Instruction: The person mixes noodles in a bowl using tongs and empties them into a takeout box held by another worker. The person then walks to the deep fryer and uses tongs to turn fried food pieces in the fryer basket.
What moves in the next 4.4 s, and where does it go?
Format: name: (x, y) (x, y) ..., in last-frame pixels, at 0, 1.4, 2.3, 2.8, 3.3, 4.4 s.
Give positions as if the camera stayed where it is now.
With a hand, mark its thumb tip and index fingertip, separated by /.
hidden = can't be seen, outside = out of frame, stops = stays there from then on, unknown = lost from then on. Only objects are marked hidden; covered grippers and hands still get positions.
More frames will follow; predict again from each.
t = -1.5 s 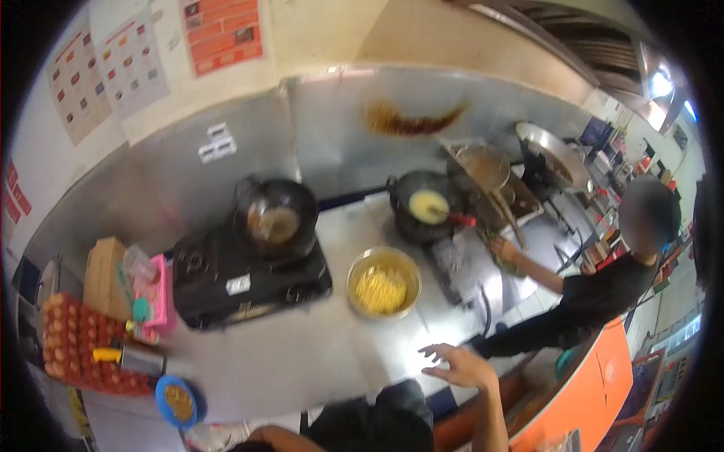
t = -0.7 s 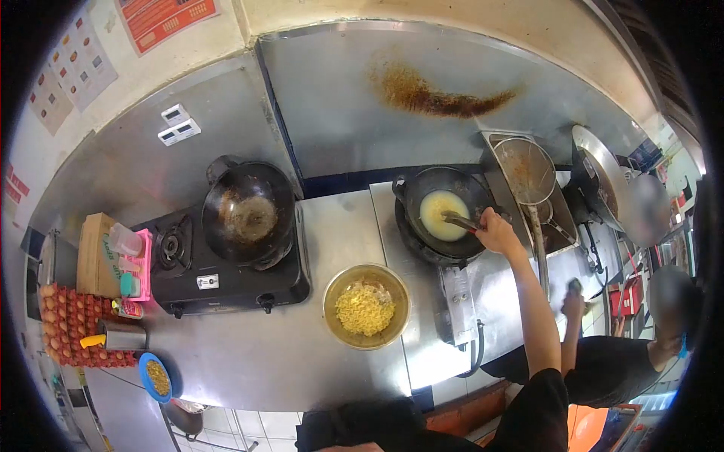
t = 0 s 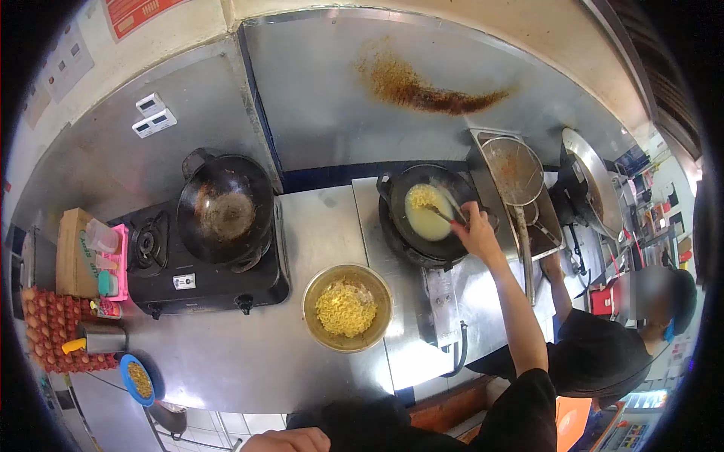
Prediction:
red-handled metal tongs: (448, 215) (524, 210) (523, 258) (365, 332) (354, 337) (382, 319)
left hand: outside (154, 447)/(181, 441) (172, 425)/(195, 420) (258, 411)/(265, 408) (317, 351)/(314, 343) (313, 344)/(298, 319)
right hand: (456, 226)/(467, 208) (528, 250)/(536, 229) (511, 313)/(522, 291) (368, 364)/(375, 352) (352, 364)/(357, 348) (380, 342)/(382, 330)

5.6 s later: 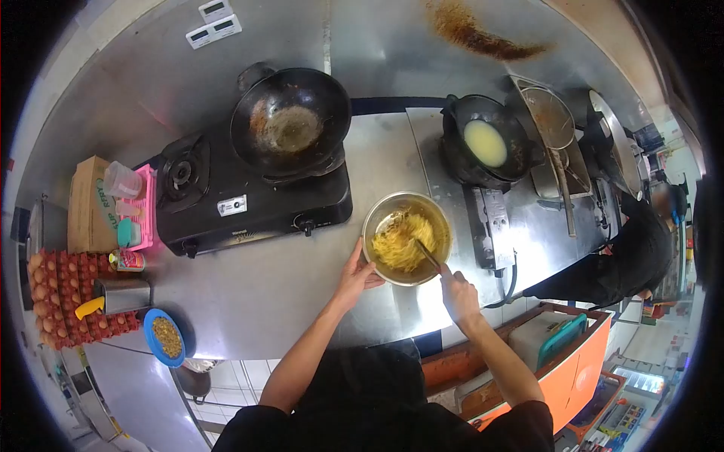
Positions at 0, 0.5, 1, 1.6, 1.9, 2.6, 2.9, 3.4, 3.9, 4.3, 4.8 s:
steel mixing bowl: (406, 238) (404, 240) (407, 240) (409, 276) (405, 356) outside outside outside outside outside outside
red-handled metal tongs: (430, 258) (416, 257) (435, 252) (435, 297) (422, 356) outside outside outside outside outside outside
yellow noodles: (402, 243) (395, 243) (396, 245) (395, 288) (396, 357) outside outside outside outside outside outside
left hand: (374, 264)/(361, 239) (372, 265)/(357, 239) (390, 267)/(367, 243) (399, 297)/(384, 271) (373, 367)/(372, 342) outside/(321, 444) outside outside outside outside outside
right hand: (442, 284)/(442, 268) (432, 278)/(429, 268) (444, 267)/(440, 257) (456, 314)/(452, 303) (432, 371)/(431, 360) outside outside outside outside outside outside

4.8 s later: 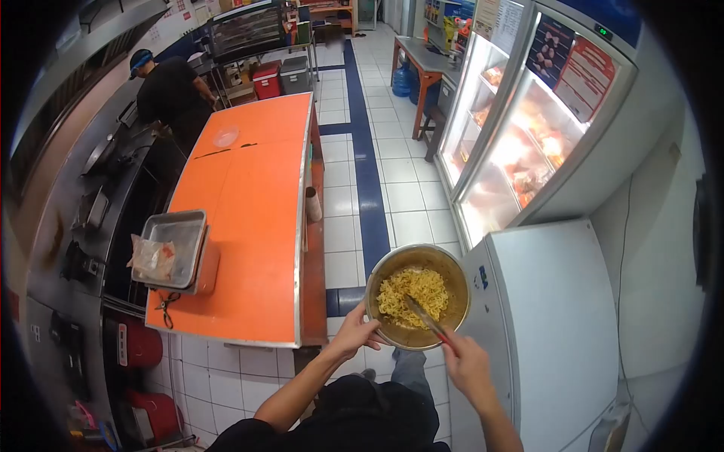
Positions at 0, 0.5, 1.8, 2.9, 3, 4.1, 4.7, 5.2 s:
steel mixing bowl: (417, 296) (399, 184) (341, 57) (307, 41) (306, 40) (301, 35) stops
red-handled metal tongs: (431, 323) (434, 193) (349, 54) (323, 30) (320, 29) (316, 26) (312, 26) (309, 31)
yellow noodles: (413, 297) (400, 194) (338, 58) (309, 41) (308, 40) (305, 35) stops
left hand: (380, 321)/(377, 295) (386, 203)/(373, 197) (334, 63)/(326, 64) (305, 45)/(299, 47) (305, 43)/(298, 46) stops
right hand: (451, 344)/(451, 330) (453, 193)/(445, 191) (356, 52)/(353, 48) (328, 28)/(327, 28) (326, 27)/(325, 27) (321, 24)/(317, 25) stops

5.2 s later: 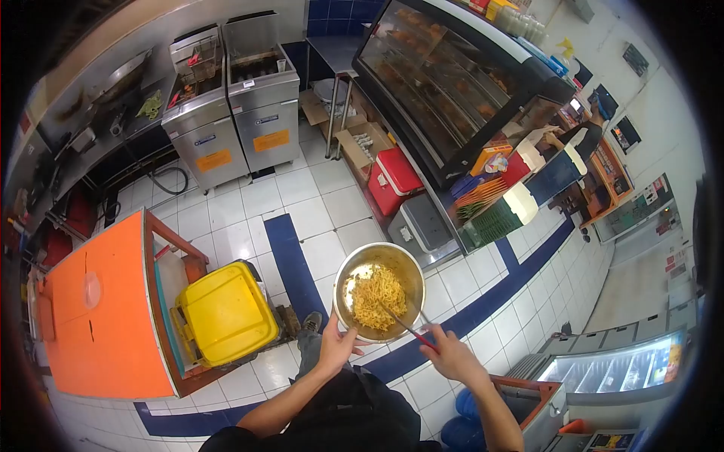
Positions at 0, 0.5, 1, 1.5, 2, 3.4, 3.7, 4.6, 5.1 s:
steel mixing bowl: (379, 292) (378, 288) (390, 285) (427, 251) (492, 286) (585, 223) (580, 199) (557, 158) (540, 136)
red-handled metal tongs: (407, 323) (408, 322) (408, 320) (453, 284) (494, 312) (591, 229) (593, 202) (573, 159) (552, 142)
yellow noodles: (378, 298) (371, 296) (385, 291) (429, 253) (490, 288) (584, 221) (580, 198) (557, 159) (540, 137)
left hand: (356, 330)/(341, 302) (354, 329)/(341, 303) (362, 319)/(348, 289) (393, 271)/(388, 245) (469, 288)/(469, 270) (580, 223)/(575, 216) (578, 201)/(570, 195) (563, 169)/(554, 164) (546, 146)/(537, 142)
right hand: (424, 349)/(426, 332) (434, 340)/(430, 333) (420, 344)/(428, 322) (456, 309)/(464, 293) (496, 334)/(500, 324) (596, 235)/(594, 233) (598, 210)/(597, 205) (579, 163)/(575, 159) (559, 147)/(558, 145)

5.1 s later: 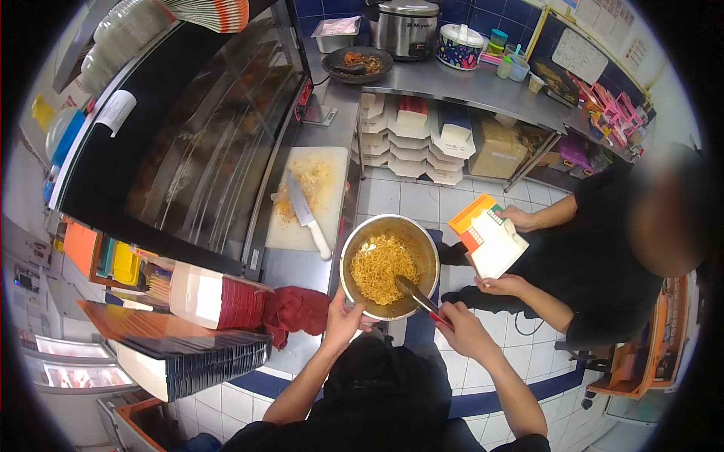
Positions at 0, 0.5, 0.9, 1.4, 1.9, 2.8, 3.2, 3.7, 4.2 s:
steel mixing bowl: (389, 267) (381, 247) (352, 229) (358, 230) (359, 247) (378, 203) (407, 195) (414, 191) (422, 181)
red-handled metal tongs: (423, 301) (404, 264) (389, 241) (375, 245) (402, 253) (426, 223) (456, 204) (422, 183) (440, 177)
yellow noodles: (384, 269) (383, 256) (357, 238) (366, 232) (372, 256) (379, 220) (404, 213) (403, 208) (406, 202)
left hand: (365, 301)/(353, 277) (355, 286)/(341, 260) (342, 278)/(322, 258) (341, 275)/(326, 255) (341, 290)/(327, 270) (352, 247)/(338, 219) (379, 228)/(366, 200) (376, 223)/(364, 183) (384, 211)/(376, 165)
right hand: (439, 325)/(444, 318) (422, 285)/(423, 267) (413, 259)/(414, 238) (407, 261)/(398, 246) (412, 265)/(405, 248) (443, 241)/(456, 226) (473, 225)/(490, 205) (448, 192)/(459, 191) (470, 192)/(475, 195)

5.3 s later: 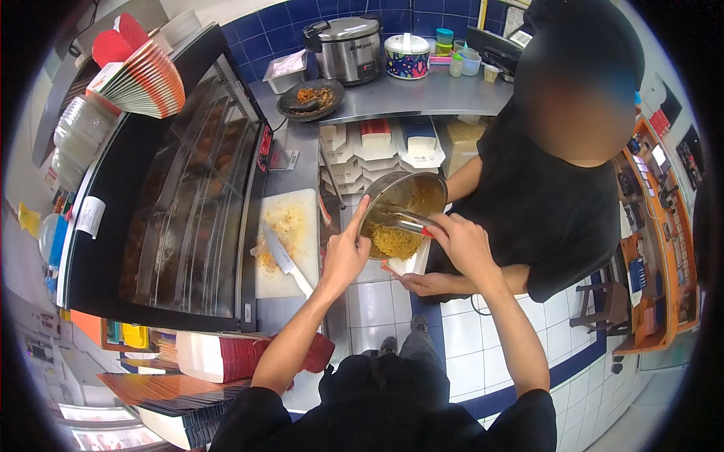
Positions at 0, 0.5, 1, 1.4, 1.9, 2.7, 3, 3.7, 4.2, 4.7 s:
steel mixing bowl: (404, 212) (410, 207) (410, 208) (411, 209) (402, 208) (363, 409) (352, 451) outside (136, 418) (99, 347)
red-handled metal tongs: (407, 221) (425, 230) (420, 231) (442, 233) (450, 254) (386, 417) outside outside (136, 408) (100, 341)
yellow noodles: (395, 240) (398, 239) (411, 256) (411, 256) (411, 256) (411, 256) (411, 256) hidden hidden hidden
left hand: (361, 240)/(361, 196) (371, 241)/(374, 196) (372, 243)/(376, 200) (370, 244)/(372, 202) (358, 242)/(355, 199) (354, 443)/(344, 429) outside outside (143, 437)/(144, 434) (104, 360)/(104, 359)
right hand: (432, 232)/(437, 225) (449, 235)/(454, 239) (445, 236)/(446, 238) (463, 240)/(465, 242) (475, 256)/(478, 255) (411, 420)/(411, 405) outside/(381, 446) (308, 440)/(310, 434) (171, 411)/(176, 405) (161, 347)/(168, 345)

